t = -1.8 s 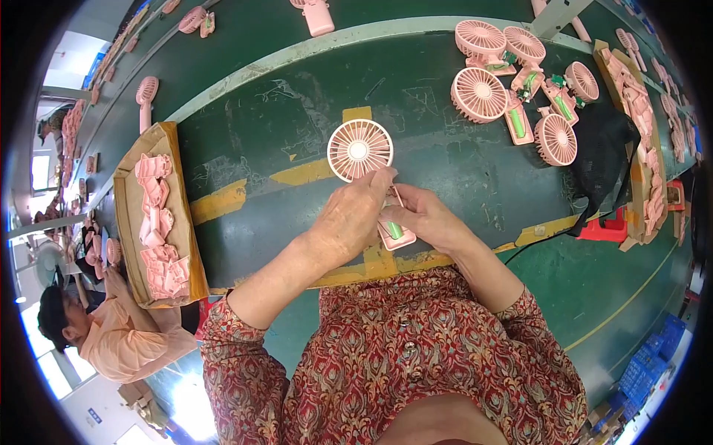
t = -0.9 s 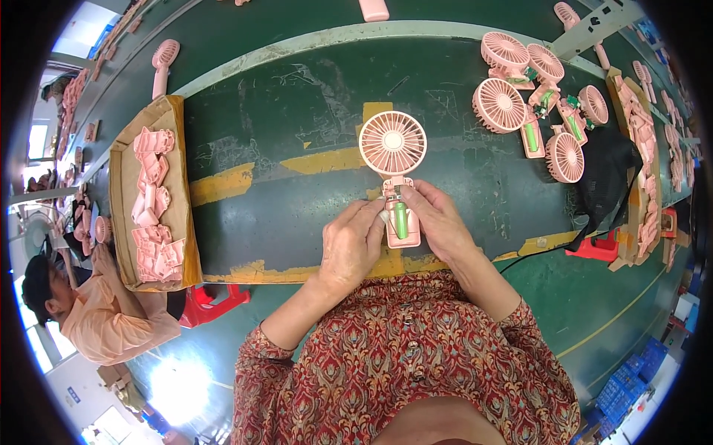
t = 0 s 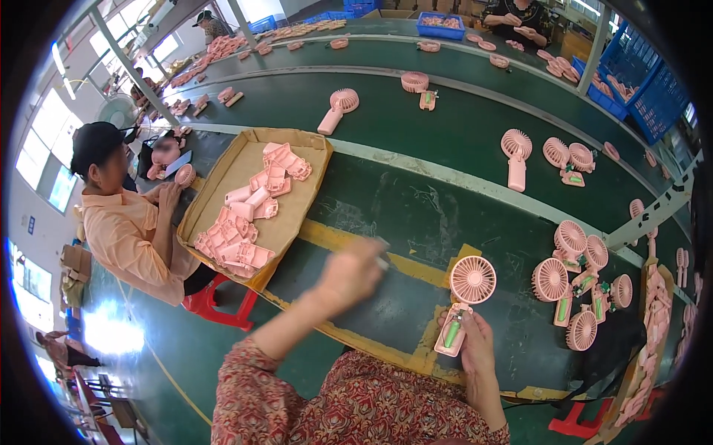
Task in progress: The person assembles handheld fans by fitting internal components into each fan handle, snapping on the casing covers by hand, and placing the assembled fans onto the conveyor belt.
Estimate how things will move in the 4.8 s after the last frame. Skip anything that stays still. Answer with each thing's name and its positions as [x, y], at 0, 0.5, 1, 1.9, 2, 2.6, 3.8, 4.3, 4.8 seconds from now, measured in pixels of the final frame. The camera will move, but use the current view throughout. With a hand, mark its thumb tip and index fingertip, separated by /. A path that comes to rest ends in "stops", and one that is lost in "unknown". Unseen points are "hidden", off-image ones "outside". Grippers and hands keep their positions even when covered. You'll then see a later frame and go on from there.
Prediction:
pink handle casing cover: hidden hidden [254, 189] [417, 309] [416, 311] [441, 323] stops
left hand: [376, 269]/[380, 251] [263, 215]/[256, 196] [263, 191]/[254, 186] [395, 306]/[415, 284] [392, 308]/[418, 288] [437, 341]/[438, 307] [434, 342]/[435, 310] [434, 342]/[438, 307] [439, 345]/[437, 310]
right hand: [467, 312]/[456, 309] [470, 314]/[459, 312] [466, 308]/[452, 304] [464, 312]/[451, 309] [464, 312]/[451, 308] [465, 311]/[452, 303] [457, 324]/[451, 302] [453, 326]/[450, 301] [449, 334]/[447, 302]

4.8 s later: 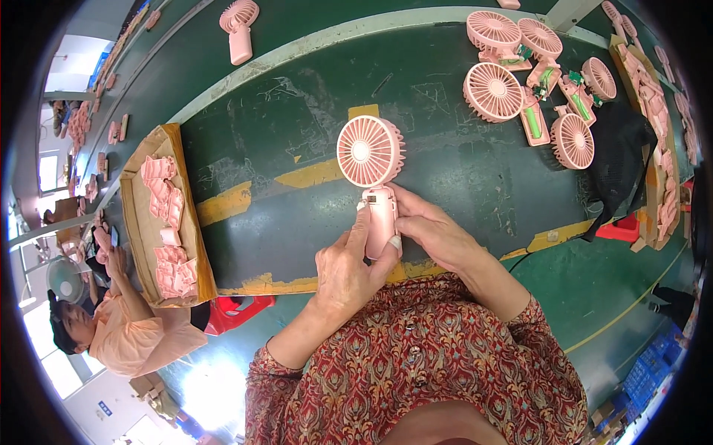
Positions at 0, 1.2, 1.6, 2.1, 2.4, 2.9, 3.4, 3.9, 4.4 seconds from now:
pink handheld fan: [375, 185] [376, 198] [375, 187] [381, 184] [377, 167] [244, 19] [237, 8] [217, 6] [209, 9]
pink handle casing cover: [380, 222] [363, 239] [363, 227] [370, 222] [369, 208] [264, 76] [244, 32] [227, 32] [226, 27]
left hand: [392, 245]/[363, 206] [402, 237]/[389, 226] [401, 230]/[386, 223] [412, 230]/[404, 212] [406, 215]/[406, 207] [274, 96]/[292, 90] [264, 46]/[234, 41] [219, 41]/[243, 43] [239, 34]/[237, 34]
right hand: [393, 228]/[373, 187] [399, 212]/[390, 186] [400, 204]/[390, 177] [400, 194]/[392, 174] [406, 172]/[388, 165] [448, 63]/[443, 58] outside outside outside

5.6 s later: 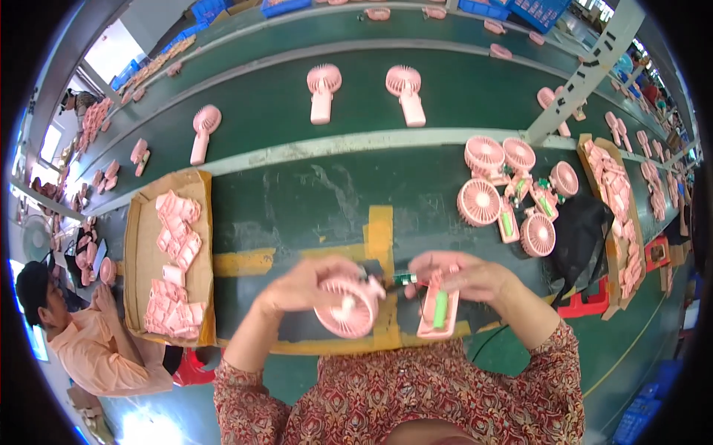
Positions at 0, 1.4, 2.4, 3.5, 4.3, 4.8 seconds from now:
pink handheld fan: [384, 296] [387, 294] [392, 272] stops
left hand: [350, 311]/[364, 281] [371, 259]/[360, 234] [394, 292]/[392, 284] [378, 292]/[380, 283] [380, 291]/[379, 286] [379, 300]/[393, 280]
right hand: [442, 288]/[418, 285] [398, 308]/[387, 308] [399, 277]/[389, 288] [404, 272]/[387, 280] [405, 275]/[387, 280] [403, 279]/[387, 280]

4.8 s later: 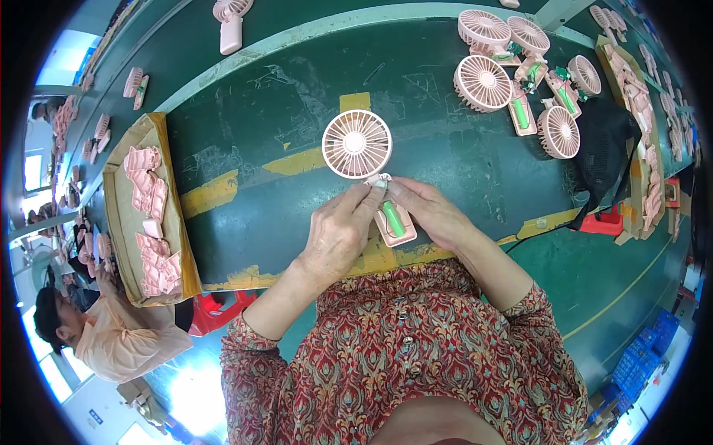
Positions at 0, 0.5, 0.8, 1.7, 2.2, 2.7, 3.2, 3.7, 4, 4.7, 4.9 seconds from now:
pink handheld fan: [370, 175] [368, 174] [366, 171] [367, 166] [372, 165] [373, 161] [379, 160] [374, 160] [369, 161] [365, 166] [379, 158]
pink handle casing cover: hidden hidden hidden hidden [294, 195] [326, 200] [377, 199] [376, 199] [372, 200] [370, 203] [374, 198]
left hand: [363, 212]/[377, 185] [368, 214]/[380, 189] [368, 206]/[378, 164] [156, 187]/[153, 187] [281, 193]/[283, 166] [334, 225]/[305, 204] [375, 229]/[342, 187] [378, 227]/[344, 191] [380, 226]/[342, 190] [387, 235]/[352, 190] [383, 216]/[368, 207]
right hand: [391, 182]/[373, 186] [384, 205]/[371, 189] [387, 177]/[373, 189] [392, 174]/[377, 173] [389, 178]/[371, 180] [383, 176]/[366, 179] [382, 183]/[364, 175] [381, 208]/[358, 172] [380, 215]/[358, 175] [376, 192]/[363, 177] [391, 183]/[373, 166]

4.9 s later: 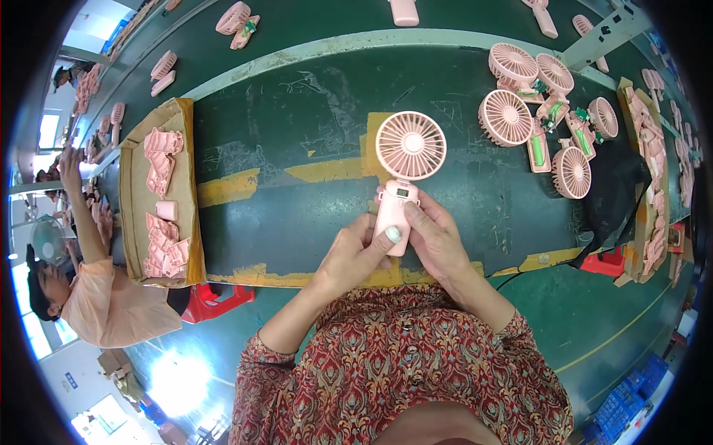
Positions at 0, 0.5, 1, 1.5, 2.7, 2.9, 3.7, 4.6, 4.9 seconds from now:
pink handheld fan: [403, 180] [426, 192] [410, 175] [393, 92] outside stops
pink handle casing cover: [393, 217] [405, 228] [397, 211] [374, 125] outside stops
pink handheld fan: [237, 24] [237, 24] [237, 24] [237, 24] [319, 41] [358, 144] [347, 193] [373, 207] [376, 208]
left hand: [397, 234]/[383, 223] [406, 246]/[397, 229] [402, 230]/[402, 223] [376, 153]/[381, 147] [315, 76]/[326, 77] [365, 179]/[370, 170] [339, 151]/[325, 131] [375, 176]/[353, 145] [381, 177]/[361, 149]
right hand: [409, 204]/[393, 184] [415, 217]/[405, 192] [400, 198]/[393, 176] [396, 145]/[388, 132] [417, 144]/[413, 128] [427, 163]/[423, 147] [397, 222]/[414, 203] [390, 219]/[379, 216] [390, 217]/[379, 218]

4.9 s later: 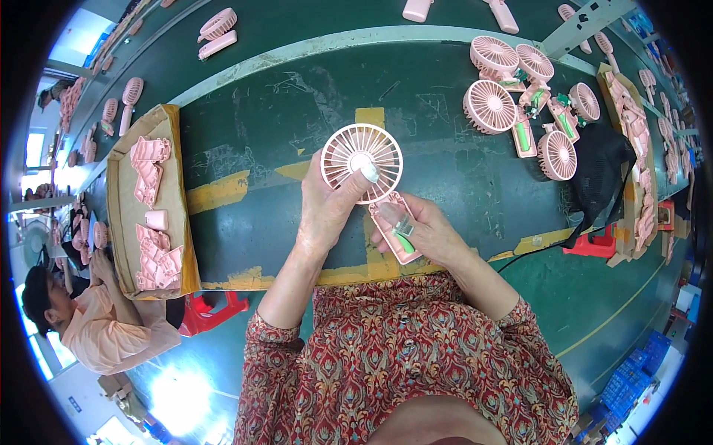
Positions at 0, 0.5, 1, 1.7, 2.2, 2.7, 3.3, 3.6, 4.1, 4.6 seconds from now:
pink handheld fan: [377, 192] [383, 180] [383, 181] [383, 180] [382, 181] [380, 183] [380, 182] [378, 182] [376, 178] [377, 186]
left hand: [374, 168]/[351, 144] [386, 211]/[376, 181] [382, 209]/[386, 191] [372, 206]/[371, 200] [371, 205]/[369, 203] [372, 211]/[377, 199] [370, 216]/[384, 190] [369, 224]/[386, 197] [374, 218]/[389, 184] [189, 226]/[188, 199]
right hand: [385, 209]/[373, 212] [386, 198]/[380, 201] [391, 192]/[379, 196] [408, 181]/[384, 192] [403, 186]/[382, 193] [398, 190]/[381, 196] [399, 189]/[380, 196] [392, 209]/[378, 198] [394, 198]/[377, 191] [404, 187]/[389, 190]

